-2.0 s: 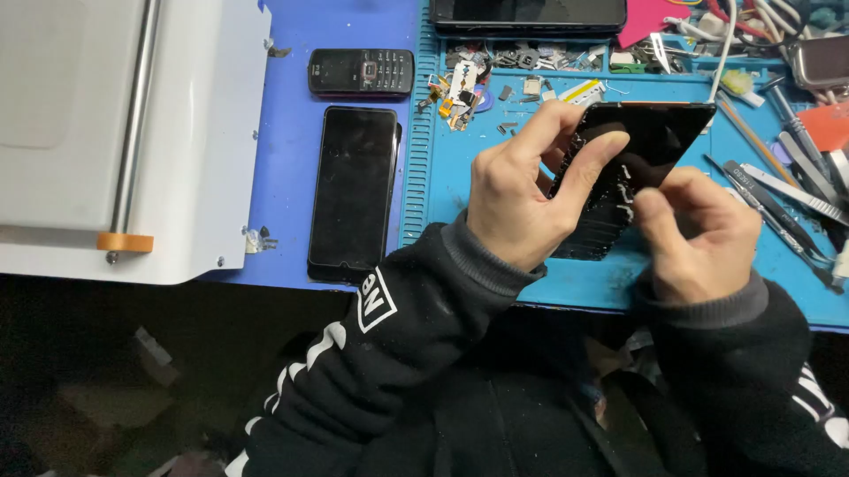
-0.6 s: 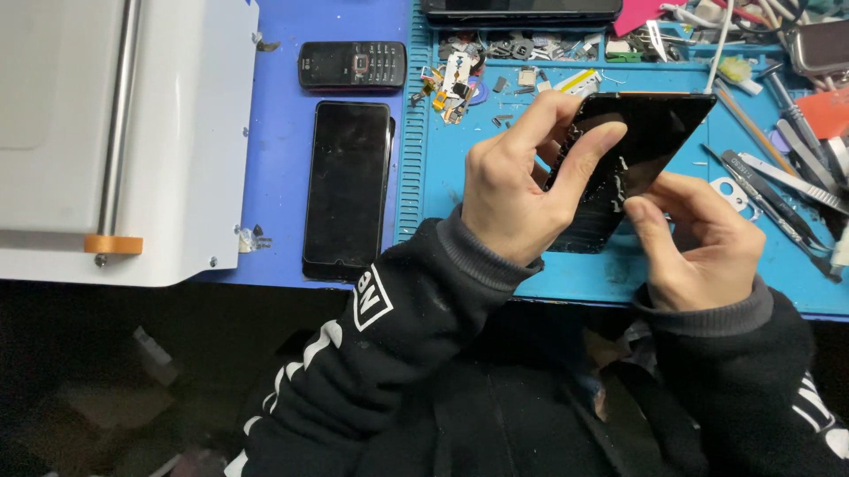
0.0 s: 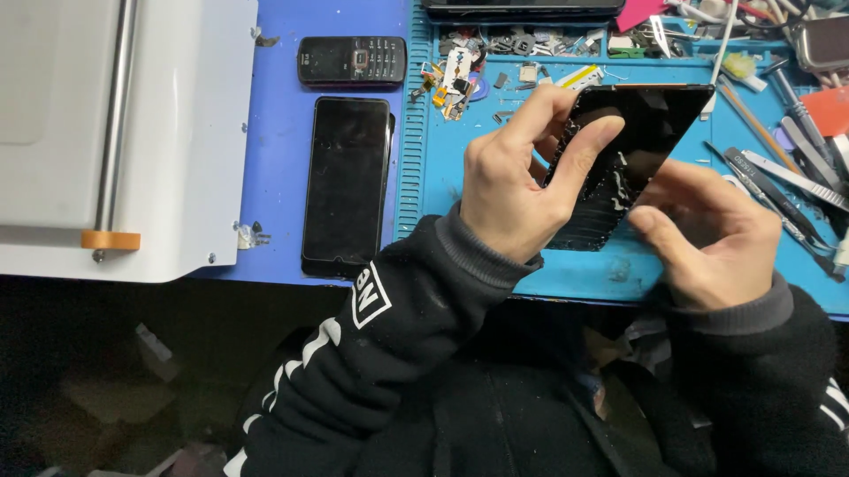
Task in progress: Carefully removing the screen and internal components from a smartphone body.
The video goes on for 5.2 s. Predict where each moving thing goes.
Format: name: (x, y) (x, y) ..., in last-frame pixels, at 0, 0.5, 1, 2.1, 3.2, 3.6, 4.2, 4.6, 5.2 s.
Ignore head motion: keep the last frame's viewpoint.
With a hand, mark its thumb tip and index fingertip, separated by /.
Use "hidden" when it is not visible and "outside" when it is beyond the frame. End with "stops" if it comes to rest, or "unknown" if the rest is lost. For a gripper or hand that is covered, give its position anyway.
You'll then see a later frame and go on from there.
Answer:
right hand: (638, 210)/(648, 164) (605, 193)/(625, 132) (608, 189)/(631, 143) (612, 194)/(631, 158) (608, 199)/(619, 153) (610, 194)/(626, 169) (605, 202)/(619, 161) (609, 192)/(620, 161) (614, 201)/(621, 182)

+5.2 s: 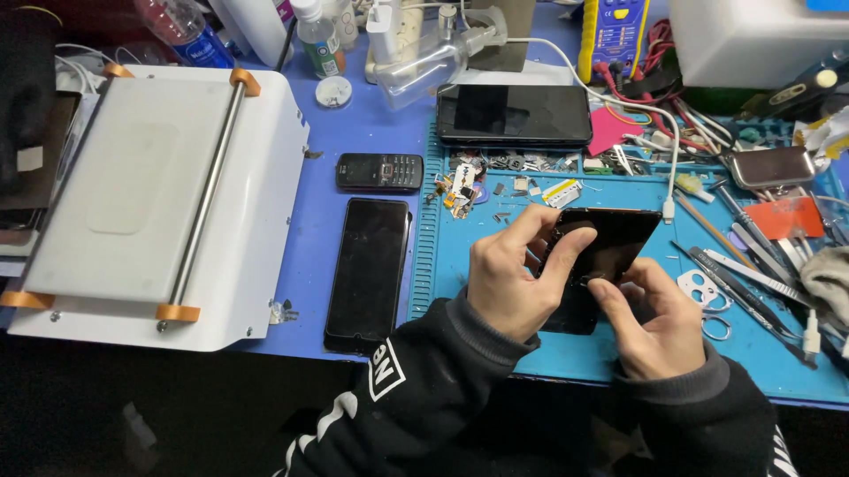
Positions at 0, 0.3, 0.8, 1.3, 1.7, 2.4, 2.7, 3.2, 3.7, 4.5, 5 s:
right hand: (598, 292)/(602, 277) (596, 273)/(599, 260) (605, 269)/(610, 261) (605, 288)/(608, 273) (600, 292)/(602, 277) (611, 291)/(620, 284) (607, 293)/(617, 282) (614, 291)/(616, 275) (608, 283)/(617, 272) (611, 305)/(614, 278) (610, 302)/(615, 269)

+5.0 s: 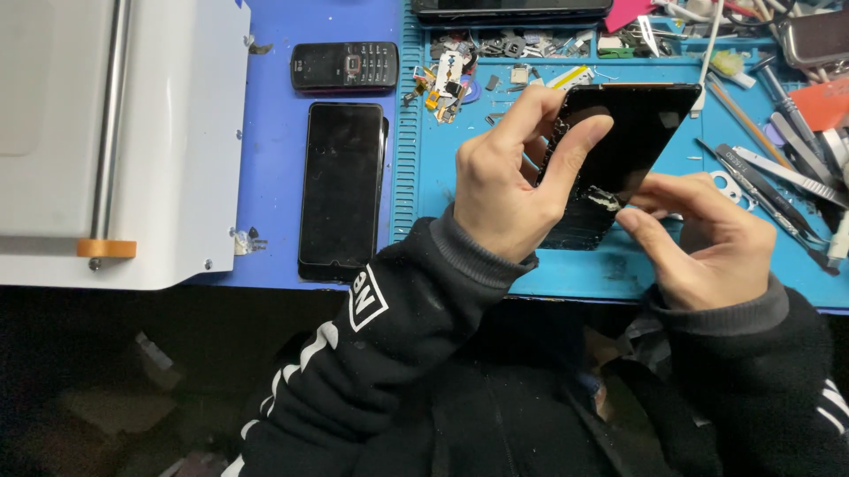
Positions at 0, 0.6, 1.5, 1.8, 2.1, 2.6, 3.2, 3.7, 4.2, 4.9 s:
left hand: (600, 129)/(575, 126) (601, 129)/(572, 118) (590, 116)/(577, 101) (554, 93)/(573, 69) (582, 89)/(580, 90) (595, 149)/(598, 107) (587, 114)/(589, 107) (577, 112)/(590, 111) (591, 157)/(595, 87) (586, 138)/(583, 127)
right hand: (624, 213)/(634, 173) (617, 221)/(632, 186) (606, 155)/(621, 116) (606, 152)/(633, 117) (610, 156)/(637, 116) (614, 159)/(644, 109) (613, 166)/(647, 110) (611, 163)/(642, 123) (616, 165)/(648, 126) (613, 166)/(646, 135)

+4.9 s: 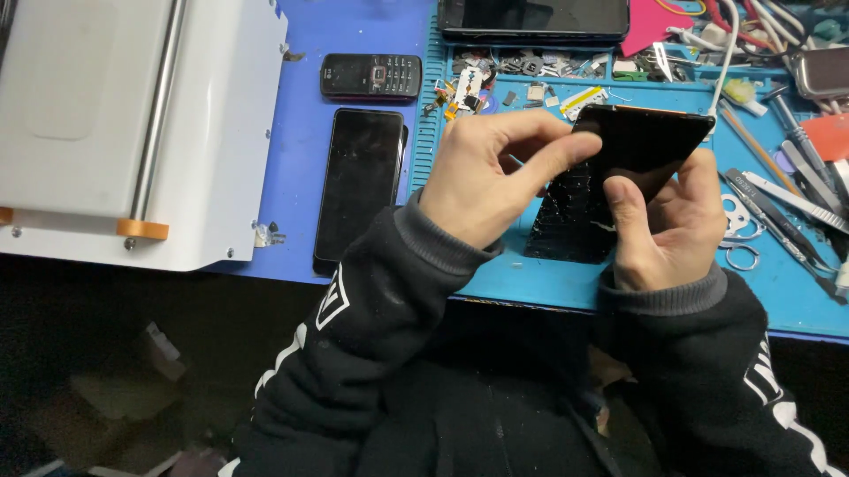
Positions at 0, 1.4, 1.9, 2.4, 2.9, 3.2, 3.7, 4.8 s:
left hand: (584, 153)/(583, 145) (572, 159)/(580, 132) (567, 155)/(573, 132) (563, 155)/(567, 136) (569, 151)/(575, 133) (573, 165)/(580, 142) (576, 165)/(583, 142) (570, 172)/(583, 128)

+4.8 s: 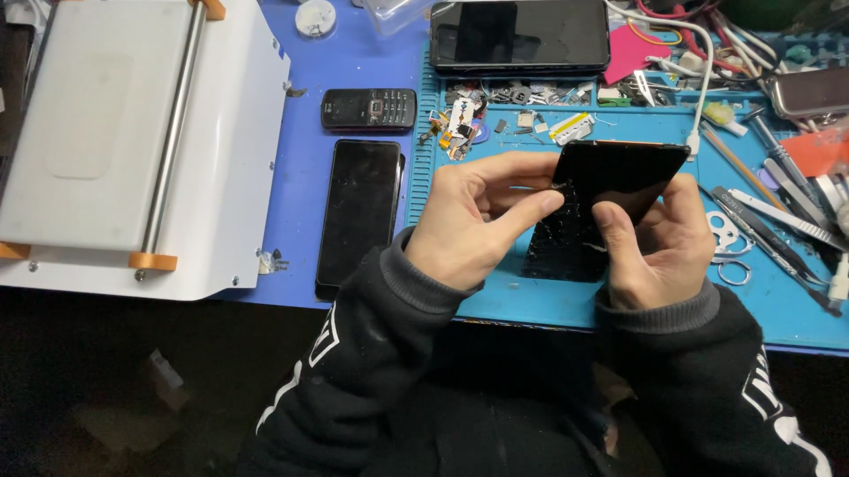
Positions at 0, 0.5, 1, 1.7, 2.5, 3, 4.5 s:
left hand: (557, 201)/(567, 160) (562, 203)/(569, 172) (567, 196)/(571, 171) (574, 209)/(577, 167) (567, 199)/(571, 170) (552, 188)/(557, 165) (562, 222)/(564, 177)

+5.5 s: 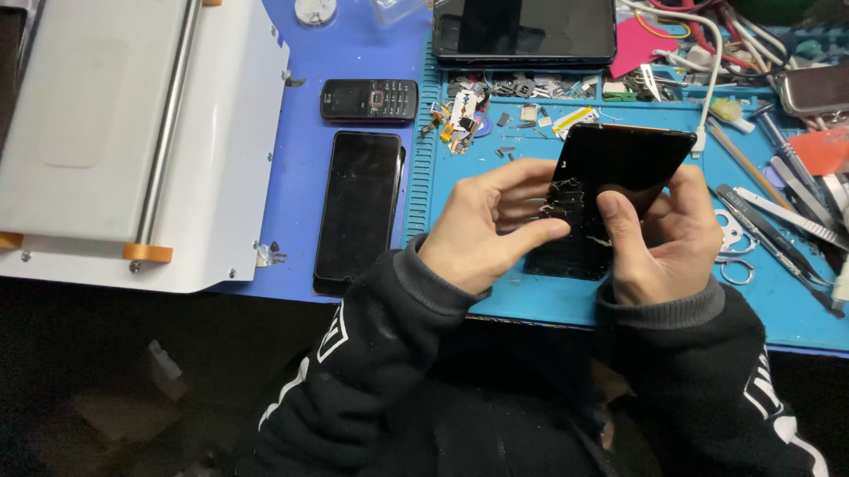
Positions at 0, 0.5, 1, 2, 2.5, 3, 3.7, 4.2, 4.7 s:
left hand: (564, 228)/(571, 173) (564, 219)/(572, 170) (560, 193)/(561, 165) (555, 195)/(566, 174) (550, 200)/(561, 183) (554, 203)/(570, 184) (556, 207)/(569, 188) (550, 205)/(561, 184) (548, 201)/(559, 186)
right hand: (607, 199)/(634, 165) (607, 200)/(634, 173) (605, 199)/(631, 174) (578, 170)/(627, 133) (579, 201)/(633, 134) (575, 203)/(637, 136) (580, 187)/(636, 143) (579, 209)/(641, 142) (575, 215)/(634, 141)

